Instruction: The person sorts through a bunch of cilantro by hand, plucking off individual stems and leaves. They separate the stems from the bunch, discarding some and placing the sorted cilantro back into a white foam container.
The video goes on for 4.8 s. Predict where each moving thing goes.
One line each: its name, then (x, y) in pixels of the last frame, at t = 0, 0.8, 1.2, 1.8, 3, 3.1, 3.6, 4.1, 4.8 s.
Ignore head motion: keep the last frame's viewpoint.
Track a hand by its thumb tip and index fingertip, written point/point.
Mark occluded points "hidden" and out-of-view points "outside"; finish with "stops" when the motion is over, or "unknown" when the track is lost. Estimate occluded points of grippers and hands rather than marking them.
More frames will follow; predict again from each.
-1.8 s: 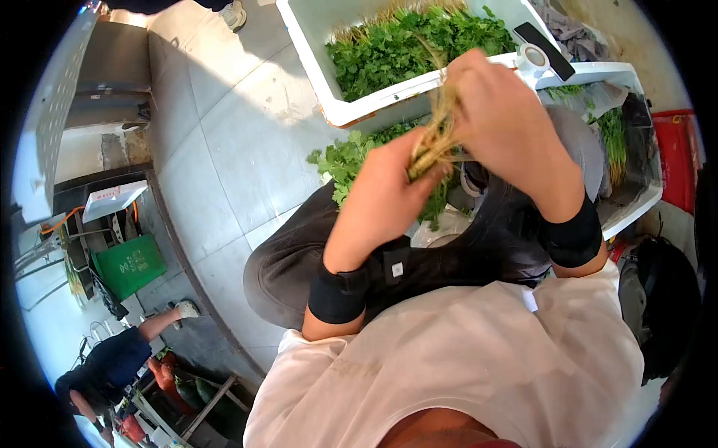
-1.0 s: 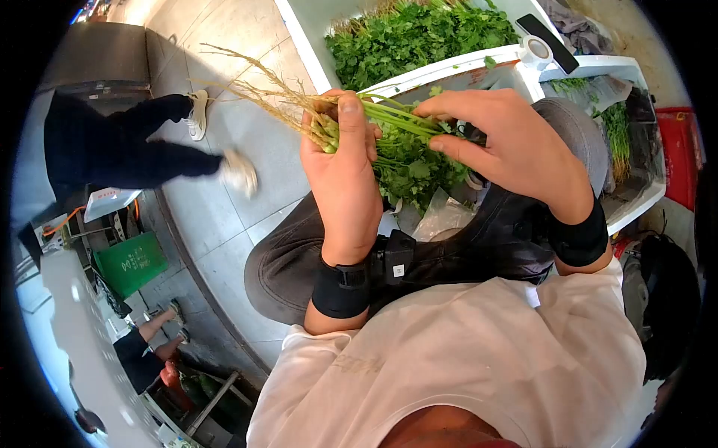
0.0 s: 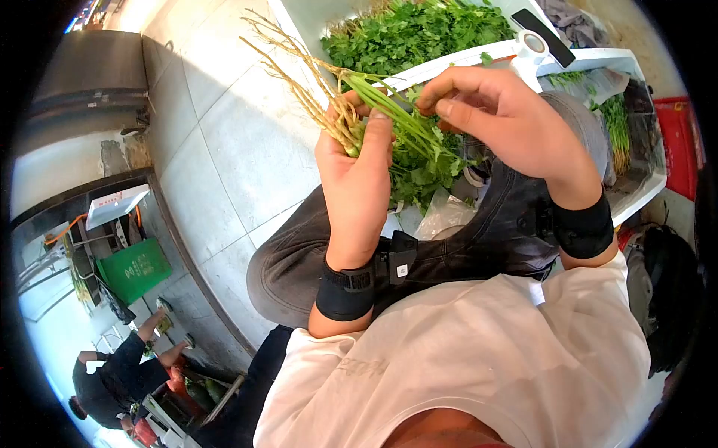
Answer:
cilantro bunch with long roots: (398, 129) (409, 129) (404, 126) (404, 115) (400, 125) (400, 128) (392, 131) (385, 121) (387, 120)
left hand: (379, 111)/(375, 89) (388, 104)/(393, 101) (382, 103)/(390, 103) (389, 105)/(396, 88) (381, 104)/(396, 107) (376, 103)/(395, 104) (369, 101)/(383, 104) (360, 97)/(373, 95) (378, 103)/(371, 90)
right hand: (437, 107)/(428, 108) (438, 115)/(430, 113) (436, 119)/(430, 119) (436, 108)/(429, 95) (443, 80)/(432, 71) (443, 82)/(432, 72) (448, 86)/(436, 72) (457, 92)/(427, 77) (442, 132)/(416, 97)

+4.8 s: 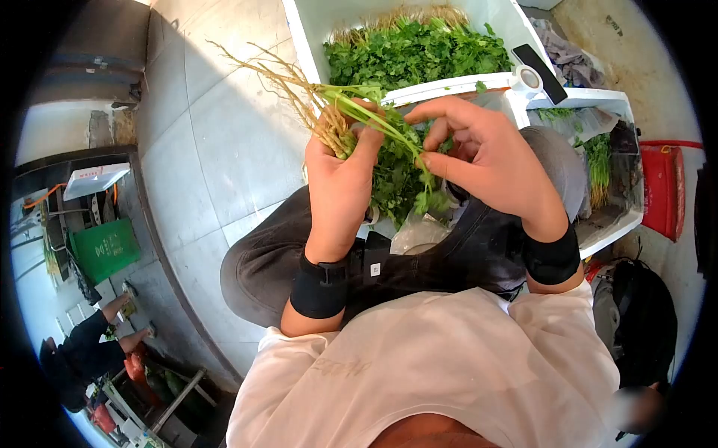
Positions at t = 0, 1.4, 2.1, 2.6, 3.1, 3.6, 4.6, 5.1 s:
cilantro bunch with long roots: (384, 137) (406, 153) (407, 163) (409, 166) (396, 163) (382, 159) (388, 165) (396, 167)
left hand: (377, 119)/(373, 106) (399, 124)/(403, 108) (419, 142)/(416, 127) (421, 147)/(422, 134) (406, 131)/(404, 119) (358, 112)/(360, 94) (376, 122)/(372, 96) (394, 125)/(385, 101)
right hand: (432, 155)/(414, 118) (441, 120)/(431, 104) (441, 122)/(436, 108) (443, 120)/(438, 105) (456, 107)/(445, 94) (450, 128)/(455, 122) (426, 145)/(422, 131) (423, 144)/(416, 125)

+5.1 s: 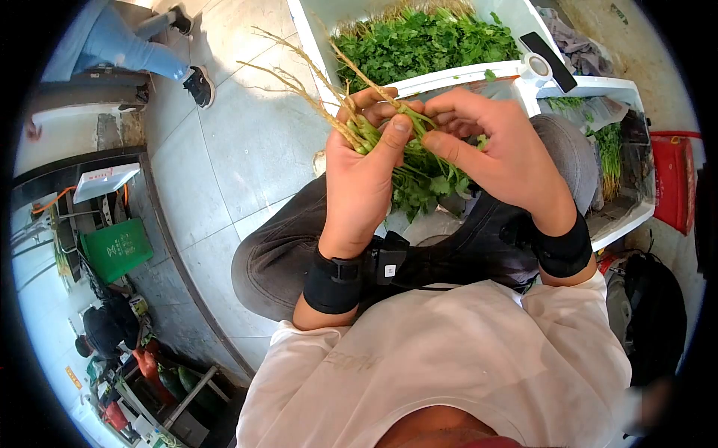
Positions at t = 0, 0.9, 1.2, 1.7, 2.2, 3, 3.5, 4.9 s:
cilantro bunch with long roots: (406, 155) (392, 147) (391, 150) (403, 153) (422, 114) outside outside (548, 55)
left hand: (403, 112)/(394, 88) (370, 103)/(387, 77) (396, 119)/(385, 78) (397, 114)/(416, 106) (394, 50)/(429, 58) outside outside (548, 10)/(548, 13)
right hand: (434, 131)/(425, 112) (436, 122)/(414, 96) (420, 141)/(413, 118) (417, 150)/(407, 110) (426, 140)/(426, 76) outside (499, 1)/outside (541, 180)/(543, 173)

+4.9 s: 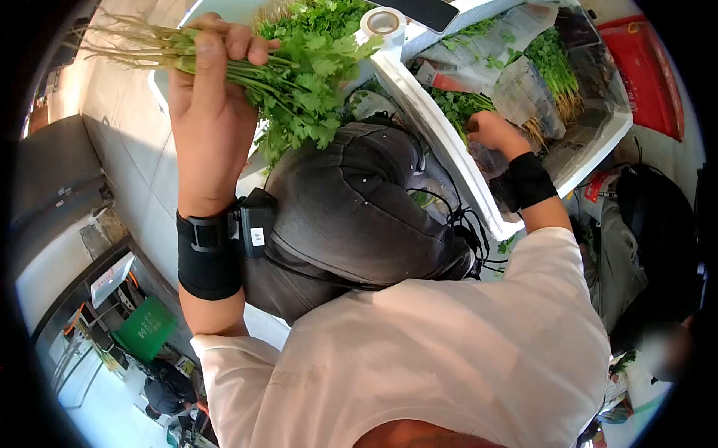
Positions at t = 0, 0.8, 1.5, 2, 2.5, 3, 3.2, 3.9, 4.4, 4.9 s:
cilantro bunch with long roots: (264, 76) (266, 73) (248, 89) (225, 91) (182, 124) (177, 144) (188, 145) (168, 180) (170, 174) (171, 162)
cilantro plant with short root: (460, 109) (478, 104) (503, 55) (384, 81) (257, 91) (228, 103) (227, 107) (213, 150) hidden hidden
left hand: (206, 37)/(232, 21) (236, 31)/(252, 22) (230, 51)/(230, 43) (227, 47)/(229, 46) (202, 80)/(190, 52) (165, 106)/(171, 86) (168, 104)/(175, 83) (148, 147)/(147, 115) (157, 148)/(148, 121) (157, 132)/(155, 108)
right hand: (469, 135)/(470, 126) (497, 99)/(499, 90) (547, 48)/(548, 33) outside (202, 62)/(187, 32) (190, 84)/(177, 81) (208, 66)/(169, 83) (154, 146)/(160, 114) (159, 146)/(162, 123) (156, 90)/(174, 72)

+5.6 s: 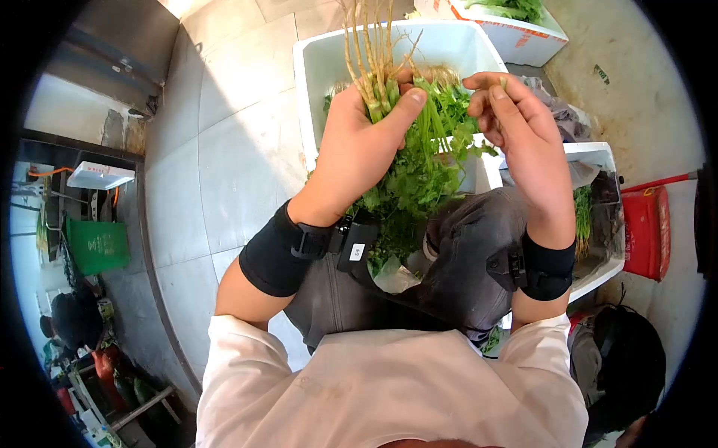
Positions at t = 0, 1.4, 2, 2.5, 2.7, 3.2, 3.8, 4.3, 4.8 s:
cilantro bunch with long roots: (398, 134) (404, 138) (396, 145) (379, 131) (386, 134) (359, 127) (372, 146) (378, 143) (379, 137)
cilantro plant with short root: (429, 140) (432, 150) (425, 152) (410, 138) (417, 134) (389, 130) (400, 159) (407, 157) (419, 148)
left hand: (418, 89)/(423, 83) (429, 102)/(425, 93) (426, 111)/(424, 95) (402, 85)/(407, 78) (399, 80)/(406, 71) (363, 73)/(370, 65) (389, 99)/(395, 85) (408, 103)/(399, 91) (396, 92)/(398, 74)
right hand: (491, 84)/(467, 82) (443, 113)/(446, 113) (454, 108)/(454, 93) (487, 72)/(473, 76) (497, 70)/(479, 81) (467, 98)/(452, 82) (414, 130)/(408, 108) (424, 120)/(418, 111) (427, 131)/(417, 103)

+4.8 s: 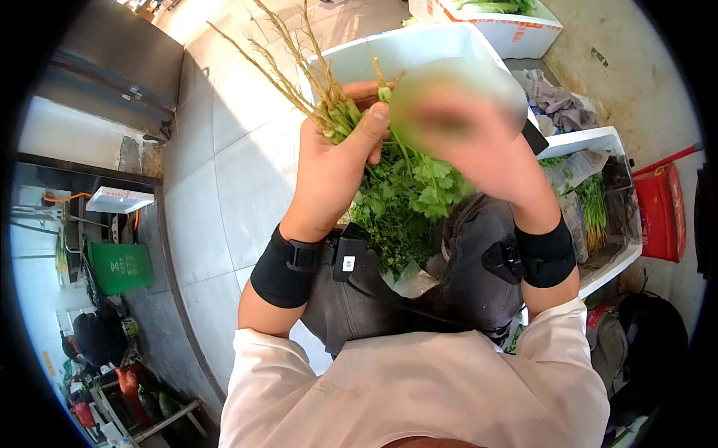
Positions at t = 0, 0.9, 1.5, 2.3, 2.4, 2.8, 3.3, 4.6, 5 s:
cilantro bunch with long roots: (376, 146) (383, 158) (385, 154) (391, 155) (389, 153) (389, 159) (387, 158) (389, 176) (388, 172)
cilantro plant with short root: (413, 151) (413, 157) (419, 147) (420, 153) (418, 154) (415, 163) (409, 164) (414, 179) (413, 177)
left hand: (385, 103)/(388, 85) (402, 115)/(393, 101) (400, 112)/(403, 95) (410, 115)/(406, 97) (405, 115)/(403, 97) (400, 120)/(406, 106) (399, 116)/(403, 99) (408, 125)/(405, 113) (405, 121)/(406, 115)
right hand: (419, 135)/(408, 110) (424, 127)/(420, 107) (430, 131)/(415, 111) (429, 131)/(424, 113) (430, 127)/(425, 109) (440, 117)/(426, 106) (433, 109)/(421, 101) (427, 115)/(427, 98) (424, 128)/(423, 115)

